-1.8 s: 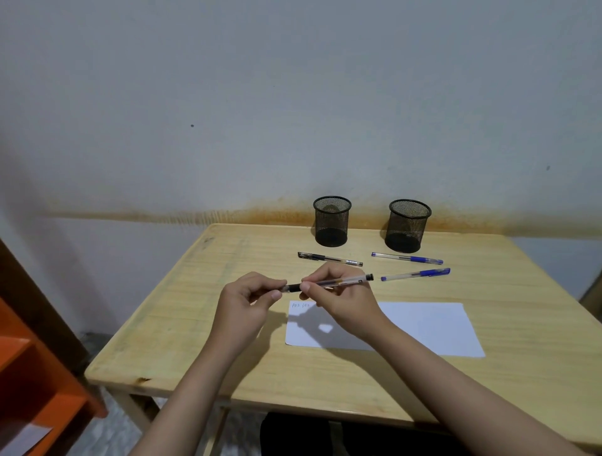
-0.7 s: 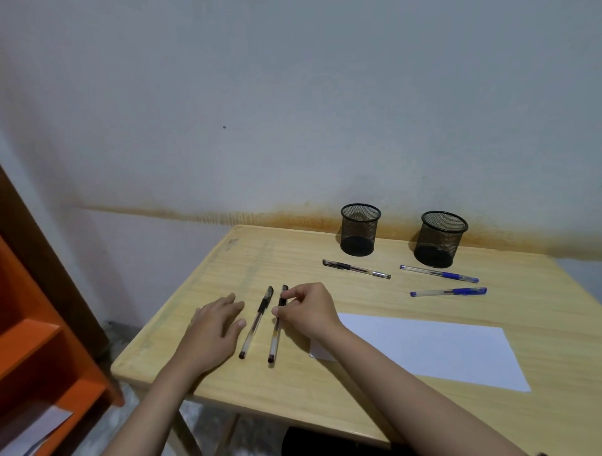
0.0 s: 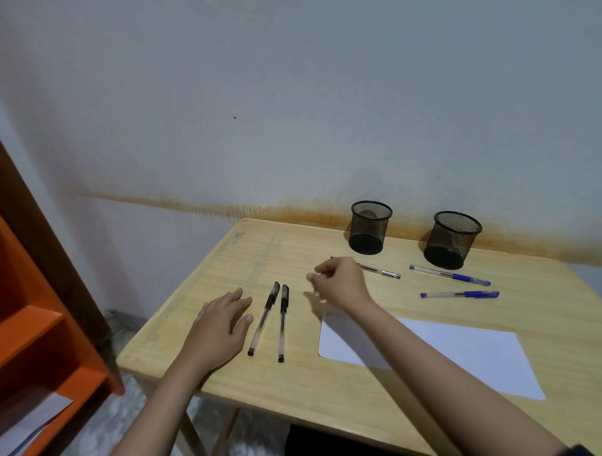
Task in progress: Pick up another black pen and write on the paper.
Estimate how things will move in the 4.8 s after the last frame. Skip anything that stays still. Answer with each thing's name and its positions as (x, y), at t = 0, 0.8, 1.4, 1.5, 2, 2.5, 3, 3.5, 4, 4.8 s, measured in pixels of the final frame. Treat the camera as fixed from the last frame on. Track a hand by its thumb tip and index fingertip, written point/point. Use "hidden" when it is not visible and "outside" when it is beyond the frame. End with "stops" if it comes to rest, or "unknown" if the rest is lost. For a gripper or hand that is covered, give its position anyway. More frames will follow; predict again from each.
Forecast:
black gel pen: (368, 268) (347, 268) (376, 325) (383, 312) (384, 315) (410, 320) (415, 309) (396, 293) (384, 297) (381, 297)
black pen cap: (338, 260) (325, 255) (350, 316) (352, 309) (347, 305) (246, 311) stops
left hand: (249, 312)/(251, 293) (250, 313)/(247, 288) (335, 317)/(349, 307) (337, 312)/(350, 300) (337, 307)/(347, 296) (243, 309)/(249, 305) (263, 301)/(271, 289) (360, 350)/(354, 320) stops
right hand: (308, 273)/(315, 271) (353, 269)/(348, 270) (384, 328)/(376, 319) (399, 317)/(383, 300) (360, 311)/(360, 309) (386, 313)/(383, 316) (387, 302)/(389, 306) (376, 289)/(371, 291) (356, 297)/(366, 303) (357, 304)/(371, 307)

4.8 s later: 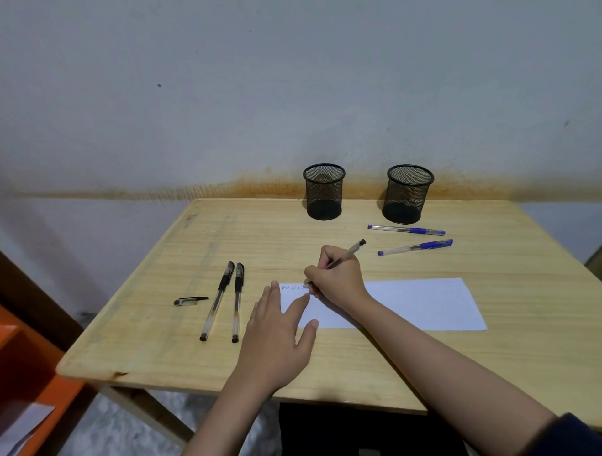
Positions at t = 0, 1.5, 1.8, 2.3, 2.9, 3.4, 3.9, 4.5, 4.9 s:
black gel pen: (336, 262) (341, 260) (325, 261) (307, 279) (317, 288) (256, 339) (236, 308) (231, 311) (248, 323)
black pen cap: (189, 301) (189, 301) (189, 300) (248, 277) (266, 278) (247, 278) (252, 263) (251, 270) (257, 270)
left hand: (313, 317)/(308, 287) (201, 293)/(201, 270) (192, 302)/(196, 295) (243, 283)/(249, 272) (259, 279)/(271, 272) (240, 285)/(244, 261) (202, 306)/(199, 286) stops
right hand: (313, 273)/(324, 274) (307, 251)/(316, 261) (305, 256)/(304, 263) (288, 271)/(292, 272) (282, 278)/(287, 276) (263, 306)/(256, 292) (247, 285)/(250, 273) (251, 290)/(250, 284) (271, 263)/(272, 260)

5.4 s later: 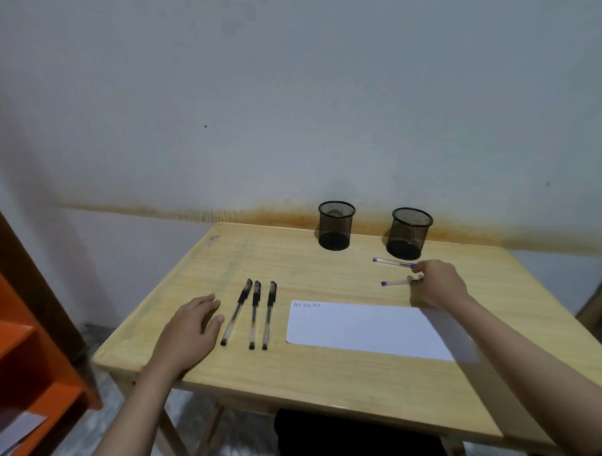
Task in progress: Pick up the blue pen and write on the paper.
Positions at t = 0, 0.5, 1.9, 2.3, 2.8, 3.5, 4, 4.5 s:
blue gel pen: (414, 280) (392, 265) (360, 280) (399, 269) (393, 274) (372, 289) (356, 286) (354, 286)
blue pen cap: hidden hidden (339, 296) (322, 266) (322, 289) (316, 288) stops
left hand: (221, 313)/(220, 299) (220, 311)/(217, 297) (346, 295)/(352, 300) (319, 270)/(322, 271) (322, 285)/(322, 285) (329, 337)/(326, 310) (329, 339)/(325, 312) (328, 339)/(325, 307)
right hand: (412, 280)/(412, 271) (399, 277)/(393, 271) (347, 279)/(341, 285) (386, 268)/(378, 274) (379, 274)/(372, 282) (350, 287)/(348, 290) (334, 290)/(346, 293) (333, 293)/(344, 293)

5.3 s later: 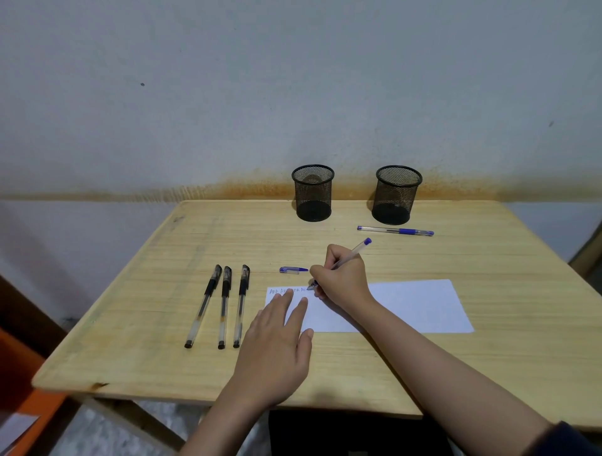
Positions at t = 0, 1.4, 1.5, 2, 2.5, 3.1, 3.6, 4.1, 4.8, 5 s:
blue gel pen: (340, 263) (372, 249) (374, 250) (379, 256) (391, 313) (497, 318) stops
blue gel pen: (395, 230) (395, 230) (395, 230) (395, 230) (395, 230) (395, 230) (395, 230) (395, 230) (433, 244) (434, 270)
blue pen cap: (293, 270) (307, 254) (312, 254) (329, 258) (349, 279) (473, 277) (471, 281) hidden hidden hidden
blue pen cap: (424, 233) (424, 233) (424, 233) (424, 233) (424, 233) (424, 233) (424, 233) (414, 246) (395, 269) (390, 289)
left hand: (307, 330)/(304, 291) (303, 256)/(309, 253) (309, 255)/(315, 251) (323, 258)/(335, 251) (339, 276)/(359, 271) (399, 329)/(397, 300) (397, 329)/(396, 300) (400, 332)/(397, 302) (402, 326)/(391, 277) (406, 309)/(391, 269)
right hand: (318, 270)/(329, 271) (348, 243)/(347, 250) (348, 246)/(348, 251) (350, 253)/(353, 260) (379, 298)/(367, 295) (484, 298)/(480, 298) (483, 280)/(480, 286) (412, 234)/(408, 226) (409, 254)/(415, 250) (409, 275)/(410, 275)

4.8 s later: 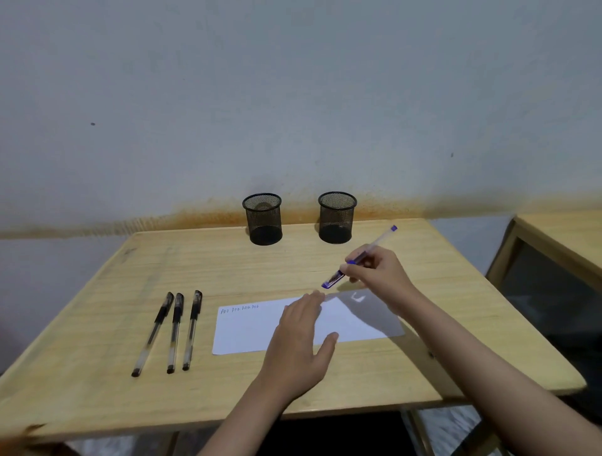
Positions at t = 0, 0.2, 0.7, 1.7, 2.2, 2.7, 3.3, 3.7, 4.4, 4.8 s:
blue gel pen: (359, 257) (360, 279) (337, 270) (353, 262) (328, 265) (296, 275) (289, 280) stops
blue pen cap: (331, 281) (327, 298) (317, 292) (262, 291) (256, 290) stops
left hand: (337, 330)/(327, 288) (338, 314)/(324, 281) (323, 289)/(328, 280) (261, 290)/(264, 287) (260, 302)/(261, 293) (267, 333)/(262, 311) (269, 336)/(263, 309) stops
right hand: (342, 267)/(346, 264) (342, 285)/(343, 285) (324, 269)/(326, 282) (336, 265)/(332, 271) (312, 269)/(309, 273) (276, 283)/(280, 286) (269, 286)/(279, 291) (270, 288)/(279, 290) (273, 288)/(281, 289) (275, 287)/(284, 289)

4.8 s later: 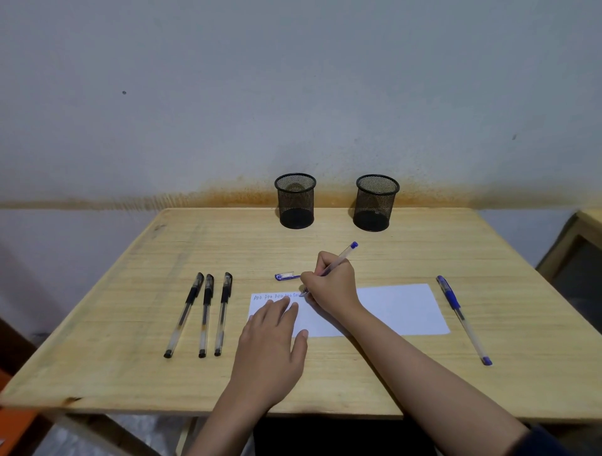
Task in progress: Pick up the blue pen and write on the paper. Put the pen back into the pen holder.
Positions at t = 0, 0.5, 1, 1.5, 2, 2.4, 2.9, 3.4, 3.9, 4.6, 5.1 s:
black gel pen: (205, 316) (205, 316) (205, 316) (205, 316) (205, 316) (205, 316) (205, 316) (205, 316) (205, 307) (221, 284) (313, 163)
black gel pen: (222, 314) (222, 314) (222, 314) (222, 314) (222, 314) (222, 314) (222, 314) (222, 314) (211, 315) (229, 290) (324, 159)
black gel pen: (184, 315) (184, 315) (184, 315) (184, 315) (184, 315) (184, 315) (184, 315) (184, 315) (193, 313) (214, 292) (313, 159)
blue gel pen: (464, 321) (464, 321) (464, 321) (464, 321) (464, 321) (464, 321) (464, 321) (464, 321) (467, 324) (465, 295) (416, 166)
blue gel pen: (329, 268) (339, 261) (358, 265) (368, 260) (368, 261) (369, 266) (382, 296) (469, 313) (468, 315) (463, 286) (418, 174)
black pen cap: (228, 280) (228, 280) (228, 280) (228, 280) (228, 280) (228, 280) (228, 280) (228, 280) (223, 280) (242, 261) (317, 140)
blue pen cap: (442, 283) (442, 283) (442, 283) (442, 283) (442, 283) (442, 283) (442, 283) (442, 283) (438, 283) (429, 252) (419, 139)
blue pen cap: (286, 276) (286, 276) (291, 276) (309, 263) (321, 259) (321, 259) (348, 261) (451, 278) (447, 280) (437, 247) (432, 139)
left hand: (304, 331)/(298, 301) (305, 326)/(298, 299) (287, 268)/(286, 262) (311, 263)/(315, 258) (320, 263)/(329, 257) (321, 262)/(330, 254) (320, 274)/(316, 245) (234, 295)/(197, 287) (223, 299)/(194, 279) (236, 283)/(229, 271) (317, 161)/(305, 153)
right hand: (308, 275)/(319, 278) (311, 257)/(319, 263) (336, 259)/(332, 264) (346, 254)/(348, 260) (346, 257)/(349, 262) (345, 263)/(346, 262) (366, 286)/(366, 280) (460, 294)/(457, 295) (449, 296)/(457, 296) (438, 270)/(438, 270) (414, 156)/(409, 152)

